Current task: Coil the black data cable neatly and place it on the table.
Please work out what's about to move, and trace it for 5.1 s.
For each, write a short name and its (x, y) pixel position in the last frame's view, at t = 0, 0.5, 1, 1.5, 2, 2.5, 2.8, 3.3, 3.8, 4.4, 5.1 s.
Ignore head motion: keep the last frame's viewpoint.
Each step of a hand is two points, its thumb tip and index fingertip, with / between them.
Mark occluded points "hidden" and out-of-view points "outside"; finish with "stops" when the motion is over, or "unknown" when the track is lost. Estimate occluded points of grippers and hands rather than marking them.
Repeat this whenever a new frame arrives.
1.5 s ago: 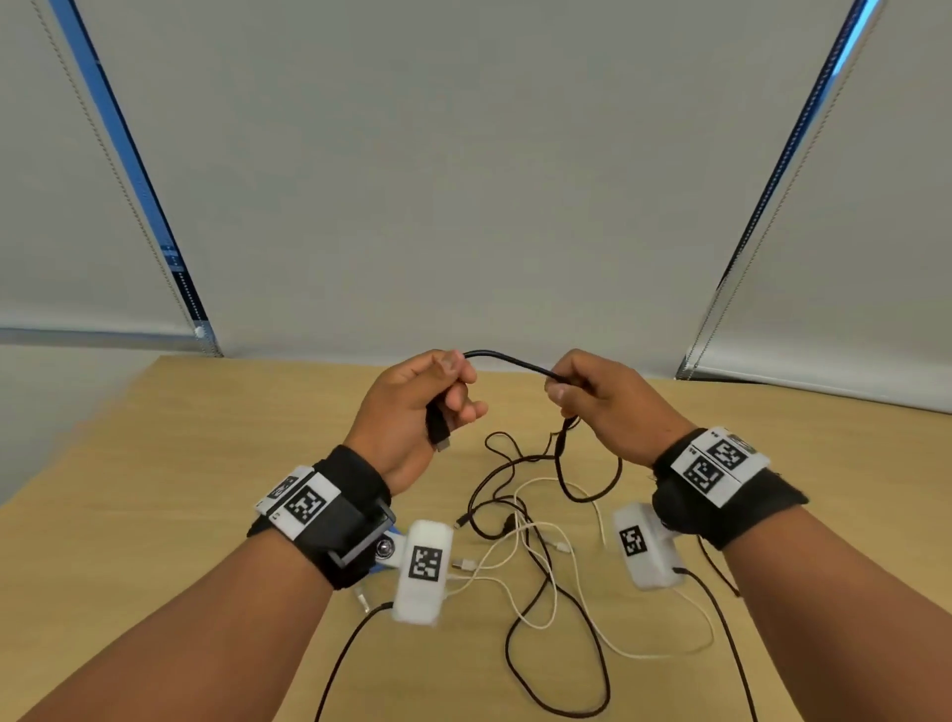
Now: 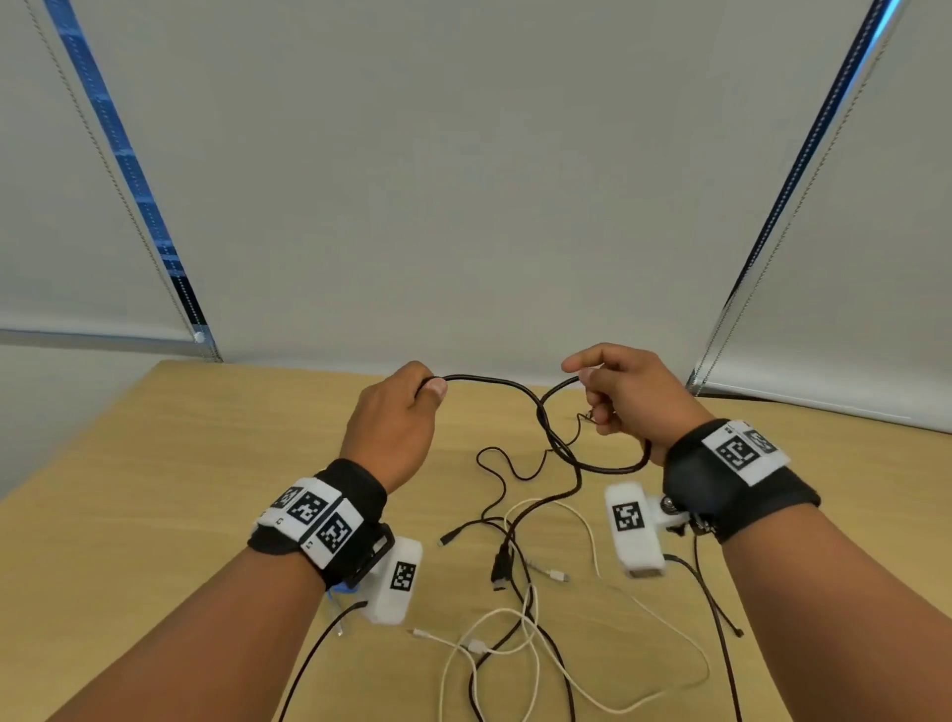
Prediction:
thick black data cable: (547, 417) (503, 415) (499, 404) (510, 389) (499, 375) (506, 395) (507, 385) (508, 412) (513, 348) (488, 394) (497, 341)
left hand: (435, 378)/(435, 402) (464, 376)/(481, 395) (455, 354)/(462, 368) (483, 339)/(492, 348) (477, 335)/(483, 342) (469, 357)/(473, 370) (477, 337)/(485, 352) (461, 375)/(471, 390) (419, 358)/(428, 382) (470, 367)/(503, 397) (429, 287)/(445, 323)
right hand: (587, 372)/(563, 371) (521, 377)/(494, 359) (558, 443)/(541, 453) (513, 456)/(513, 424) (493, 431)/(488, 448) (551, 371)/(545, 388) (550, 374)/(543, 386) (546, 412)/(561, 414) (622, 360)/(630, 325) (514, 364)/(500, 371) (503, 394)/(491, 402)

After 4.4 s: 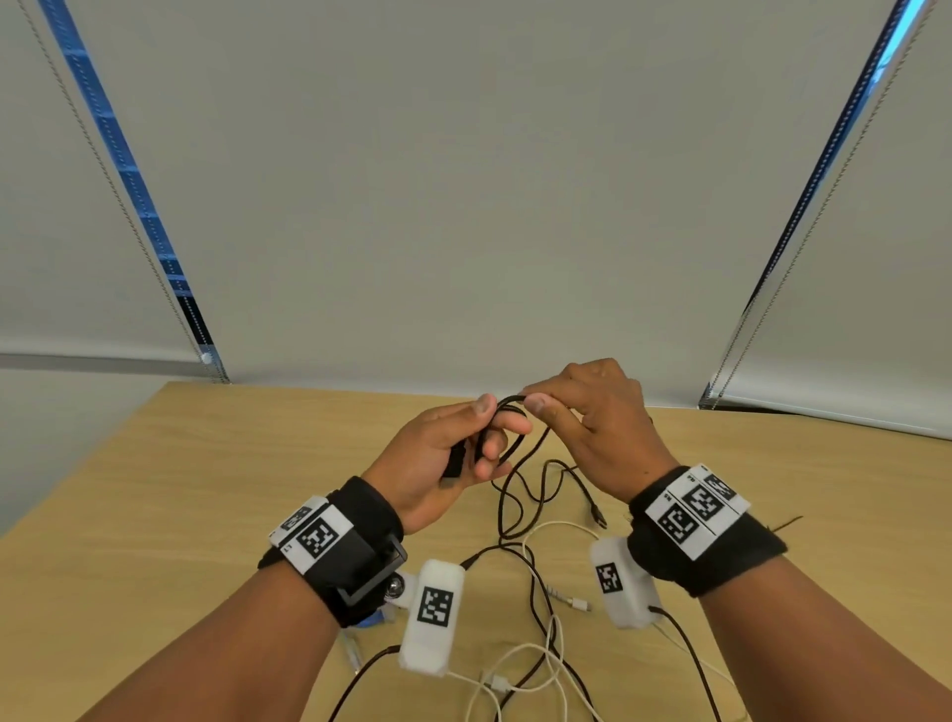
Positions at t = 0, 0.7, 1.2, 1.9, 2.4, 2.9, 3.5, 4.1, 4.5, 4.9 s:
thick black data cable: (509, 424) (519, 370) (535, 402) (487, 383) (515, 410) (530, 443) (525, 436) (509, 398) (511, 410) (494, 409)
left hand: (491, 397)/(525, 427) (449, 318)/(467, 356) (499, 387)/(525, 429) (447, 346)/(466, 386) (503, 388)/(518, 424) (512, 407)/(524, 432) (507, 411)/(506, 430) (485, 388)/(503, 397) (489, 401)/(504, 419) (464, 388)/(478, 401)
right hand: (535, 393)/(519, 398) (524, 422)/(511, 430) (527, 386)/(536, 389) (529, 390)/(517, 410) (519, 411)/(519, 432) (528, 381)/(530, 393) (542, 418)/(529, 436) (528, 407)/(504, 400) (508, 424)/(509, 432) (533, 424)/(531, 449)

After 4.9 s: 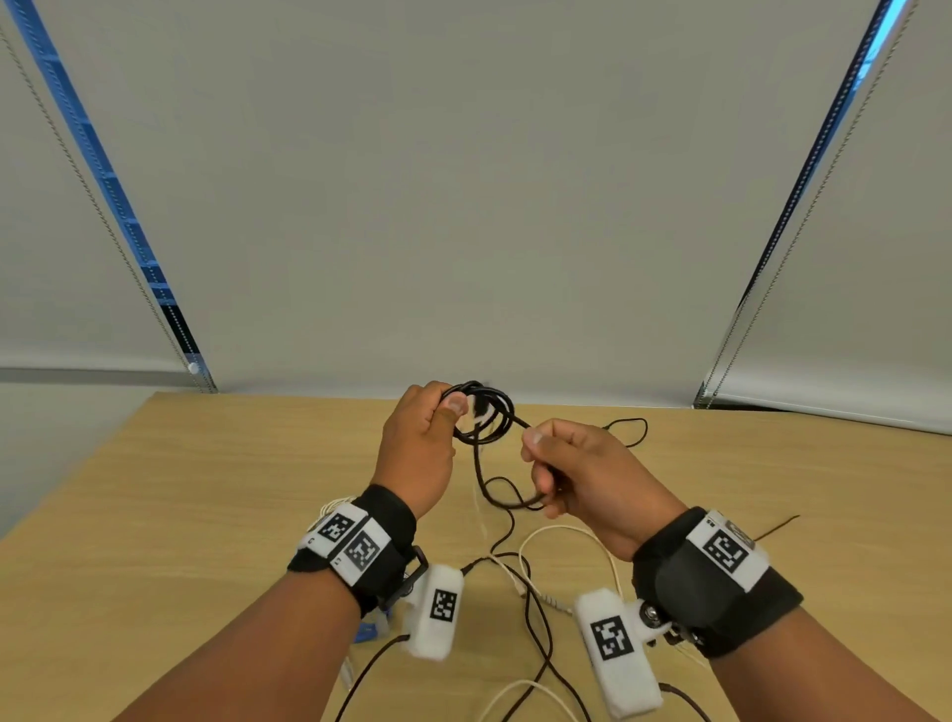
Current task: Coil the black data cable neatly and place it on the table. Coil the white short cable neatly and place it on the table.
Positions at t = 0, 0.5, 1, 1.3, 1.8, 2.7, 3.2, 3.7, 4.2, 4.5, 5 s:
thick black data cable: (485, 417) (468, 402) (468, 398) (471, 380) (485, 416) (500, 450) (474, 461) (516, 467) (493, 457) (463, 457) (442, 499)
left hand: (454, 395)/(469, 409) (438, 391)/(454, 408) (437, 397)/(456, 408) (444, 385)/(460, 395) (450, 400)/(471, 410) (473, 424)/(490, 440) (462, 432)/(479, 451) (502, 441)/(515, 456) (482, 438)/(492, 452) (446, 435)/(461, 443) (419, 487)/(432, 473)
right hand: (525, 432)/(524, 458) (538, 465)/(527, 472) (554, 440)/(547, 424) (548, 454)/(539, 444) (545, 443)/(539, 413) (536, 372)/(535, 376) (540, 432)/(542, 440) (531, 441)/(521, 441) (501, 485)/(494, 460) (517, 484)/(495, 466) (485, 490)/(467, 489)

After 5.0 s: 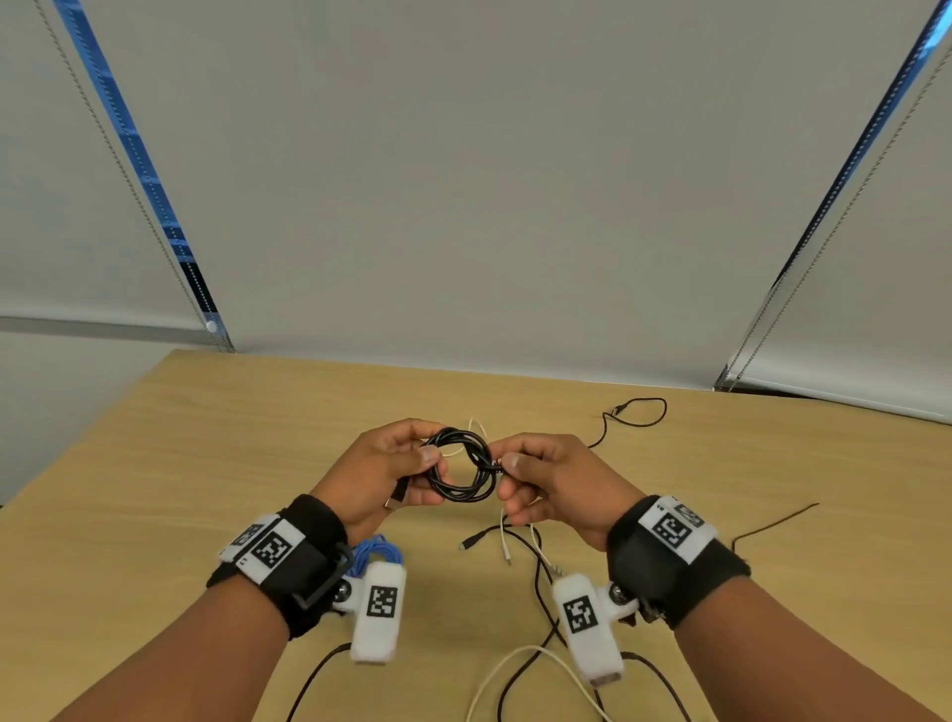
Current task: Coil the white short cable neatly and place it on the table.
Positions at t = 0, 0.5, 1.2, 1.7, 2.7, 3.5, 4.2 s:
thick black data cable: (461, 464) (355, 505) (340, 505) stops
short white cable: (501, 521) (489, 447) (519, 442) (528, 340) (546, 418) (551, 440) (521, 430)
left hand: (435, 452)/(450, 439) (333, 484)/(340, 475) (516, 447)/(522, 464) (469, 308)/(492, 315) (535, 394)/(547, 420) (529, 442)/(548, 469) (502, 409)/(522, 414)
right hand: (503, 459)/(484, 457) (520, 512)/(487, 487) (541, 436)/(527, 438) (555, 414)/(531, 421) (585, 392)/(571, 400) (555, 427)/(553, 443) (560, 436)/(558, 435)

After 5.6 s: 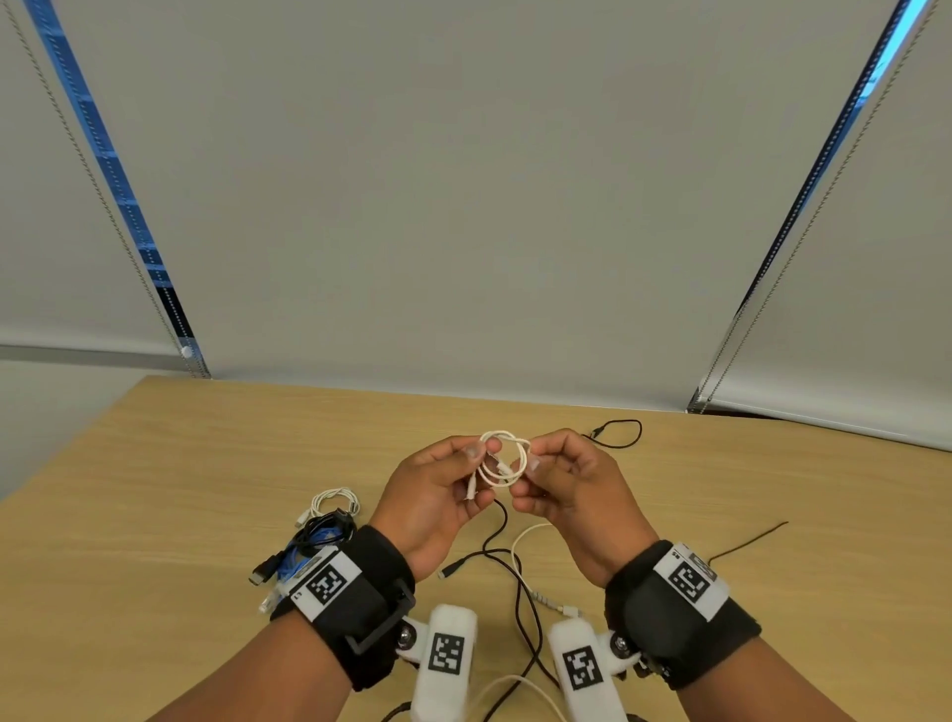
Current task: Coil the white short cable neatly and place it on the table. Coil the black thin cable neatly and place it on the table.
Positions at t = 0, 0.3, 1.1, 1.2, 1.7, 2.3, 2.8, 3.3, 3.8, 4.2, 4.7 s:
short white cable: (501, 459) (495, 469) (478, 463) (464, 456) (464, 501) (359, 518) (366, 524) hidden hidden hidden hidden
thin black cable: (504, 555) (504, 555) (504, 555) (504, 555) (504, 555) (498, 524) (506, 524) (536, 518) (564, 435) (533, 467) (548, 525)
left hand: (485, 450)/(500, 447) (486, 451)/(501, 452) (465, 443)/(477, 447) (445, 439)/(457, 437) (448, 488)/(464, 488) (329, 510)/(351, 492) (478, 566)/(470, 540) (498, 497)/(502, 504) (467, 401)/(487, 409) (407, 318)/(427, 329) (522, 485)/(542, 419)
right hand: (526, 463)/(522, 455) (512, 482)/(500, 484) (492, 490)/(479, 482) (496, 505)/(481, 497) (472, 508)/(478, 515) (483, 556)/(470, 541) (499, 538)/(497, 545) (519, 512)/(520, 515) (553, 437)/(540, 449) (531, 506)/(534, 527) (544, 477)/(540, 508)

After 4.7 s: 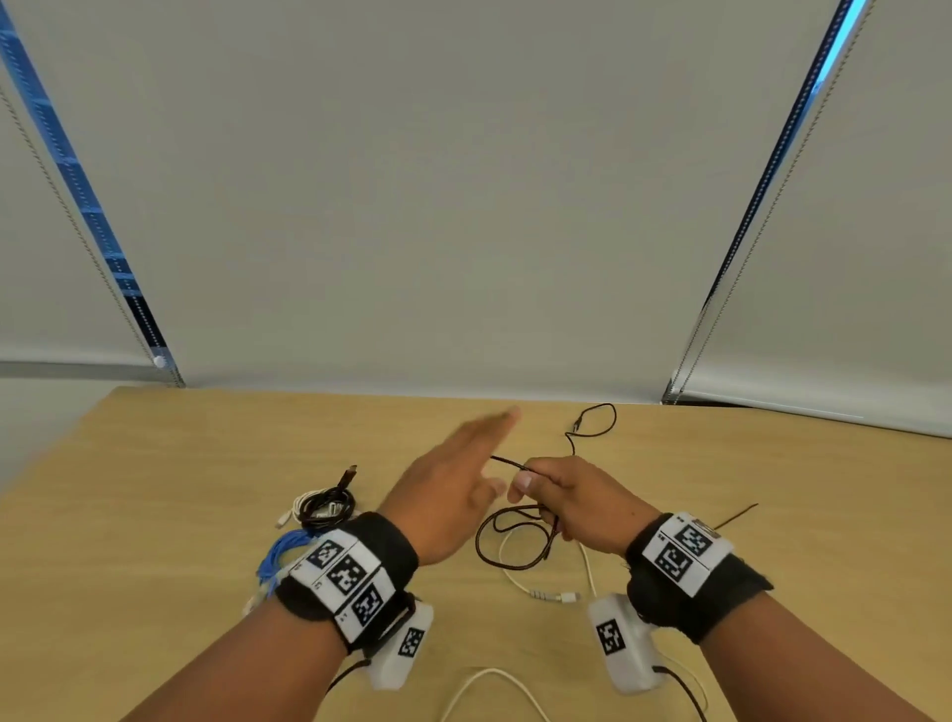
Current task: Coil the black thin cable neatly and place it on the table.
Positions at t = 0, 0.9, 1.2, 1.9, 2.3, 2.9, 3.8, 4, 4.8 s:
thin black cable: (524, 514) (518, 426) (479, 404) (496, 382) (516, 353) (570, 425) (496, 460) (504, 458) (499, 474)
left hand: (501, 478)/(517, 413) (485, 412)/(492, 420) (358, 367)/(374, 367) (397, 352)/(413, 352) (563, 428)/(552, 402) (455, 475)/(469, 499) (471, 478)/(473, 494) (462, 489)/(466, 512) (482, 474)/(505, 499)
right hand: (521, 470)/(519, 500) (537, 433)/(538, 455) (584, 451)/(588, 471) (598, 409)/(598, 427) (586, 341)/(577, 352) (624, 395)/(626, 409) (520, 462)/(516, 478) (549, 436)/(546, 452) (509, 452)/(515, 461)

